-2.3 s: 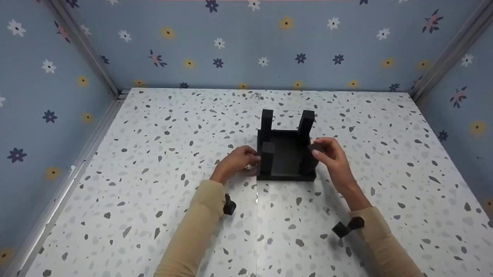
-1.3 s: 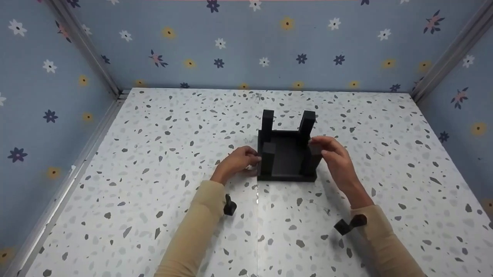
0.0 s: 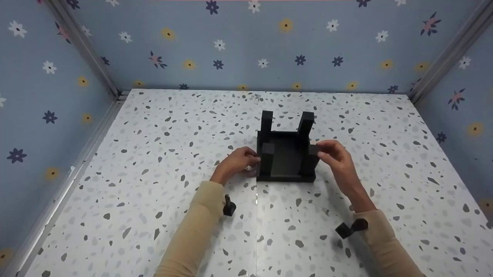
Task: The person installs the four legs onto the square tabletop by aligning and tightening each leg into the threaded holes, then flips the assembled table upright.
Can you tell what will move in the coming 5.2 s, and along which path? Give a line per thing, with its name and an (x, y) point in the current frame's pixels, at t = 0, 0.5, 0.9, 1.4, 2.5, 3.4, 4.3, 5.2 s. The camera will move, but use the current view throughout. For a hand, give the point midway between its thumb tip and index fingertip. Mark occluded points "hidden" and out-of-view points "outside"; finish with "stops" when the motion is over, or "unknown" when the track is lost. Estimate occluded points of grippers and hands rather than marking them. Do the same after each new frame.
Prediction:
black square tabletop with legs: (286, 157) (286, 157) (285, 157) (286, 157) (285, 156) (286, 153) (286, 150) (289, 137)
black table leg: (310, 161) (310, 161) (309, 161) (310, 161) (310, 161) (312, 164) (311, 179) (311, 169)
left hand: (253, 155) (253, 155) (253, 155) (253, 156) (254, 152) (254, 146) (255, 141) (252, 127)
right hand: (312, 145) (308, 147) (308, 147) (308, 147) (309, 137) (308, 135) (307, 139) (314, 134)

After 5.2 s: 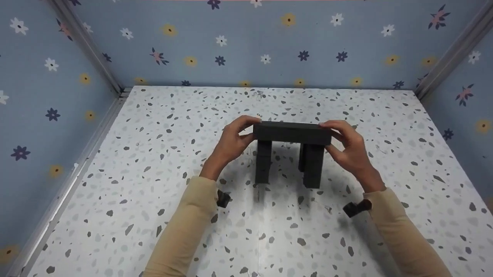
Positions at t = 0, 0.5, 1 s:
black table leg: (313, 166) (304, 171) (302, 171)

